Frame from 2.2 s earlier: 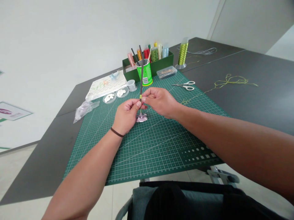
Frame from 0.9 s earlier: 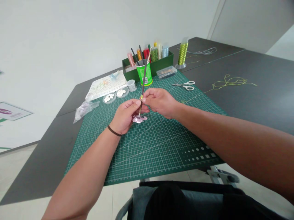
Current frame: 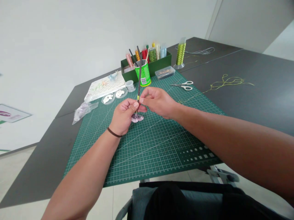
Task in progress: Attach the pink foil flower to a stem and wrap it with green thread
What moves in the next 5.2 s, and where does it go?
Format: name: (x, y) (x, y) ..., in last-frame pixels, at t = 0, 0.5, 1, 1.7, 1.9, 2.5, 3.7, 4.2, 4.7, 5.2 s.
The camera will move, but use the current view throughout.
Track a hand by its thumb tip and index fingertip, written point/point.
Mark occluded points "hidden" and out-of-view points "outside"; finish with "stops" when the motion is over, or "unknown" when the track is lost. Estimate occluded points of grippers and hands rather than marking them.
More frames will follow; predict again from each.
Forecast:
left hand: (141, 102)/(138, 106) (139, 108)/(139, 111) (145, 106)/(141, 106) (142, 101)/(141, 105) (142, 101)/(140, 105) (144, 103)/(141, 106) (142, 103)/(141, 109) (143, 104)/(140, 105) (141, 103)/(141, 105) (141, 103)/(140, 105)
right hand: (138, 102)/(142, 100) (134, 107)/(137, 105) (137, 103)/(142, 103) (139, 99)/(141, 100) stops

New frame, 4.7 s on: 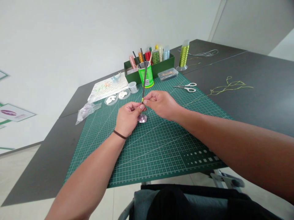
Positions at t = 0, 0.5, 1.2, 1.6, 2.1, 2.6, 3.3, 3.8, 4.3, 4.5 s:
pink foil flower on a dark stem: (142, 100) (142, 100) (142, 100) (142, 100) (143, 103) (140, 104) (140, 108) (141, 106) (139, 108) (140, 105)
long strand of green thread: (222, 89) (222, 88) (223, 88) (221, 89) (220, 90) (219, 91) (217, 91) stops
left hand: (145, 105)/(144, 107) (144, 104)/(144, 106) (145, 103)/(145, 107) (145, 103)/(144, 108) (144, 104)/(144, 110) (144, 109)/(139, 114) (143, 114)/(135, 120) (146, 111)/(139, 115) (144, 112)/(138, 116) (143, 108)/(141, 113)
right hand: (143, 102)/(144, 103) (142, 103)/(143, 102) (142, 102)/(144, 102) (141, 102)/(144, 101) (141, 104)/(143, 105) (136, 106)/(140, 104) (137, 114)/(140, 112) (137, 110)/(141, 109) (136, 110)/(139, 109) (136, 108)/(140, 107)

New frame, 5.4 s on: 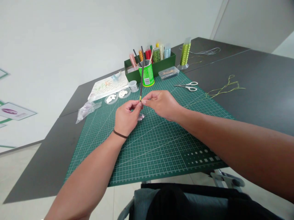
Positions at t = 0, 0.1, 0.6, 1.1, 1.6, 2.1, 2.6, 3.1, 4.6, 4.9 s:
left hand: (143, 103)/(143, 105) (142, 102)/(142, 105) (142, 102)/(142, 104) (143, 101)/(141, 101) (144, 101)/(144, 104) (144, 100)/(142, 103) (145, 102)/(142, 105) (147, 105)/(138, 108) (143, 104)/(144, 96) (145, 105)/(146, 99)
right hand: (142, 101)/(142, 104) (141, 101)/(142, 103) (141, 101)/(142, 103) (141, 100)/(144, 102) (144, 100)/(146, 102) (142, 99)/(145, 101) (140, 101)/(140, 98) (139, 104)/(139, 104) (141, 102)/(144, 105) (142, 103)/(146, 105)

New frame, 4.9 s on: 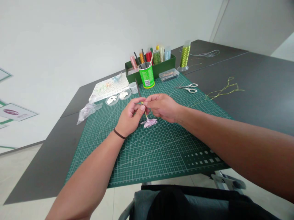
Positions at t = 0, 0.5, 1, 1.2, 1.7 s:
pink foil flower on a dark stem: (142, 104) (143, 107) (145, 105) (139, 99) (135, 101)
left hand: (145, 107)/(146, 100) (141, 107)/(147, 101) (141, 109)/(144, 107) (138, 104)/(139, 108) (136, 100)/(139, 105)
right hand: (142, 104)/(146, 106) (143, 104)/(148, 106) (139, 108)/(147, 107) (140, 105)/(145, 108) (153, 91)/(148, 86)

